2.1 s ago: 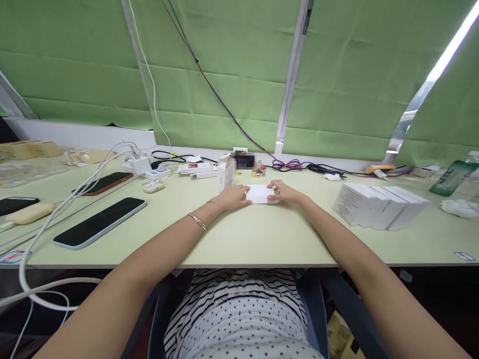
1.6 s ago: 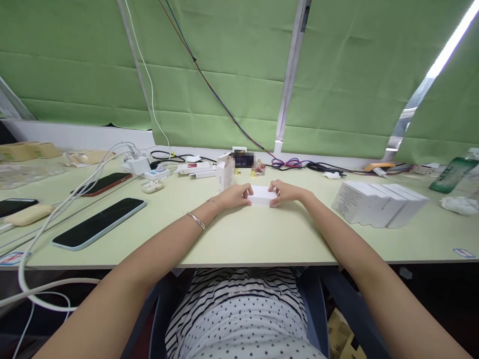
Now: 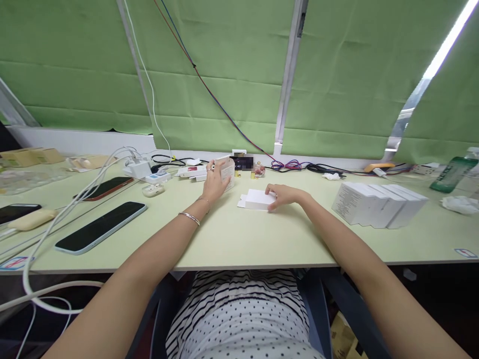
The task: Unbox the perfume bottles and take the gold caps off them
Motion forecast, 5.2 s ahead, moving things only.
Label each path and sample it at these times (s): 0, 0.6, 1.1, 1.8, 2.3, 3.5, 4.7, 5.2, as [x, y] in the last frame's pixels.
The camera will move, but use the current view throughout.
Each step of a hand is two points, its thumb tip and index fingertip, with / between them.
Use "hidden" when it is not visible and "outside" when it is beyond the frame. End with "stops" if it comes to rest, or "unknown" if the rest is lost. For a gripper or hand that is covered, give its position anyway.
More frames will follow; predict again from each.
white cardboard insert: [257, 199] [259, 202] [259, 201] [259, 202] [258, 202] [254, 174] [263, 163] [260, 163]
white printed perfume box: [225, 174] [225, 176] [225, 176] [225, 176] [225, 176] [227, 180] [257, 195] [258, 195]
left hand: [229, 178]/[224, 163] [255, 206]/[257, 187] [252, 211]/[254, 190] [252, 213]/[254, 191] [252, 213]/[254, 192] [230, 178]/[225, 165] [261, 194]/[254, 183] [260, 194]/[254, 181]
right hand: [270, 210]/[267, 196] [271, 212]/[264, 195] [275, 212]/[265, 193] [276, 214]/[265, 196] [272, 215]/[263, 194] [261, 193]/[258, 176] [255, 182]/[267, 168] [259, 177]/[266, 166]

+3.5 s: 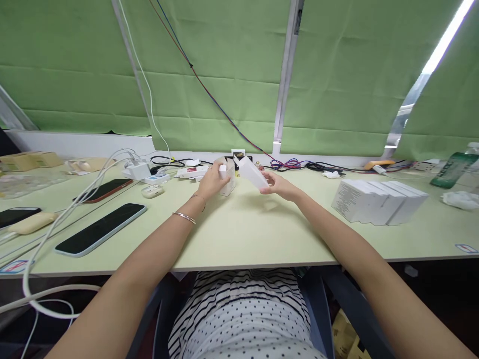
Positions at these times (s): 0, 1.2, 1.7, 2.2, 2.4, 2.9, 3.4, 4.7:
white cardboard insert: [253, 174] [262, 162] [259, 162] [260, 161] [265, 161] [265, 166] hidden hidden
white printed perfume box: [226, 179] [257, 194] [257, 194] [258, 193] [259, 193] [260, 192] [245, 181] [224, 178]
left hand: [229, 178]/[224, 165] [261, 193]/[254, 182] [260, 194]/[253, 181] [258, 193]/[254, 181] [259, 195]/[255, 181] [258, 195]/[254, 182] [242, 185]/[241, 172] [245, 198]/[249, 190]
right hand: [260, 193]/[257, 175] [254, 182]/[266, 167] [258, 176]/[265, 165] [261, 173]/[269, 164] [261, 176]/[275, 151] [268, 171]/[266, 155] [268, 180]/[266, 169] unknown

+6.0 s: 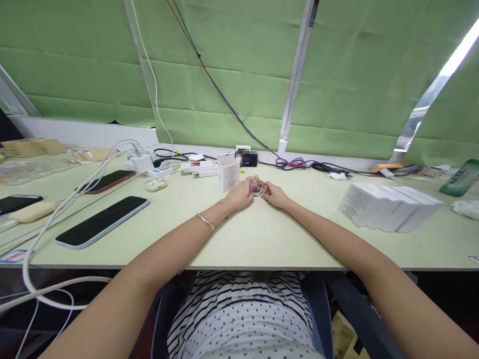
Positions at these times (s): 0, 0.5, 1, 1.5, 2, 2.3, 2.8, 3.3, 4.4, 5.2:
round pink glass perfume bottle: [257, 186] [257, 187] [260, 188] [262, 191] stops
left hand: [250, 196]/[252, 177] [252, 195]/[252, 177] [258, 193]/[258, 182] [261, 196]/[262, 184] [260, 196]/[263, 184] [260, 196]/[263, 184] [260, 196]/[263, 184] [261, 195]/[262, 186] stops
right hand: [262, 196]/[260, 189] [272, 196]/[266, 194] [270, 179]/[268, 174] [269, 180]/[264, 178] stops

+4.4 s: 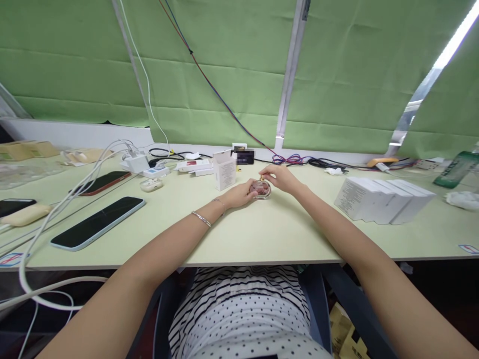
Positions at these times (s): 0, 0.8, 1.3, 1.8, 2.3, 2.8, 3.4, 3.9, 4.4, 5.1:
round pink glass perfume bottle: [261, 188] [262, 188] [262, 188] [261, 188] [261, 188] [261, 188] [261, 188] [262, 189] [258, 188] [252, 192]
gold perfume cap: hidden hidden hidden hidden hidden hidden hidden hidden [243, 180] [254, 178]
left hand: [258, 192]/[257, 186] [258, 192]/[257, 185] [257, 192]/[258, 185] [258, 192]/[258, 186] [258, 192]/[258, 185] [258, 192]/[257, 185] [258, 192]/[258, 184] [257, 192]/[258, 185] [248, 183]/[244, 169] [248, 174]/[252, 169]
right hand: [265, 176]/[259, 176] [266, 175]/[258, 177] [266, 176]/[259, 175] [264, 176]/[257, 177] [264, 176]/[258, 177] [265, 176]/[259, 177] [265, 176]/[259, 178] [264, 177]/[259, 176] [256, 190]/[257, 181] [250, 196]/[256, 168]

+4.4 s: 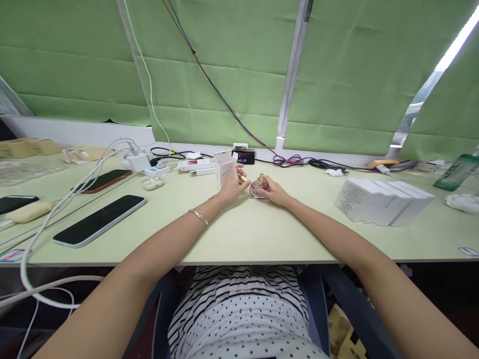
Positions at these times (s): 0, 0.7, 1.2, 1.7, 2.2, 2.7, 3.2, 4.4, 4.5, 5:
white printed perfume box: [224, 170] [224, 170] [224, 170] [226, 167] [251, 176] [257, 185] stops
round pink glass perfume bottle: [258, 188] [252, 192] [252, 192] [253, 191] [265, 165] [257, 173] [255, 175] hidden hidden hidden
gold perfume cap: [243, 179] [254, 178] [254, 180] [255, 180] [277, 163] [266, 168] [261, 175] hidden hidden hidden
left hand: [249, 183]/[245, 169] [248, 174]/[253, 169] [242, 173]/[247, 169] [230, 172]/[224, 157] [246, 180]/[244, 170] [255, 185]/[253, 171] [255, 185]/[253, 172] [252, 182]/[249, 158] [252, 182]/[248, 156] [250, 183]/[257, 168]
right hand: [256, 190]/[257, 181] [250, 195]/[257, 168] [252, 195]/[251, 173] [252, 194]/[253, 175] [267, 169]/[279, 158] [264, 177]/[263, 161] [261, 180]/[257, 173] [261, 179]/[267, 169] [261, 180]/[266, 168] [263, 177]/[263, 164]

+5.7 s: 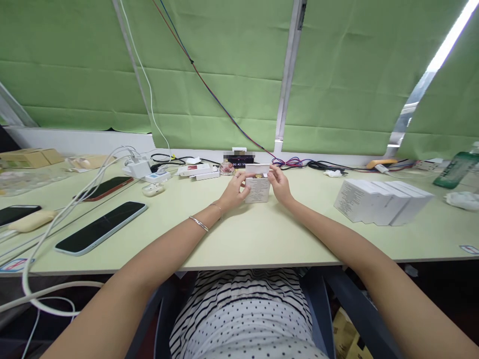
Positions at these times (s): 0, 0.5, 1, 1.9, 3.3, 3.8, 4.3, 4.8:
white printed perfume box: [257, 188] [257, 188] [257, 188] [257, 188] [257, 189] [268, 190] [332, 200] [336, 198]
left hand: [250, 187]/[256, 176] [250, 186]/[254, 178] [247, 174]/[247, 178] [247, 176]/[244, 179] [247, 178]/[250, 178] [248, 193]/[254, 176] [252, 199]/[253, 197] [250, 199]/[250, 193]
right hand: [269, 173]/[268, 167] [270, 174]/[266, 174] [269, 175]/[263, 173] [269, 176]/[262, 176] [266, 179]/[261, 175] [273, 188]/[272, 183] [336, 196]/[340, 192] [336, 199]/[339, 188]

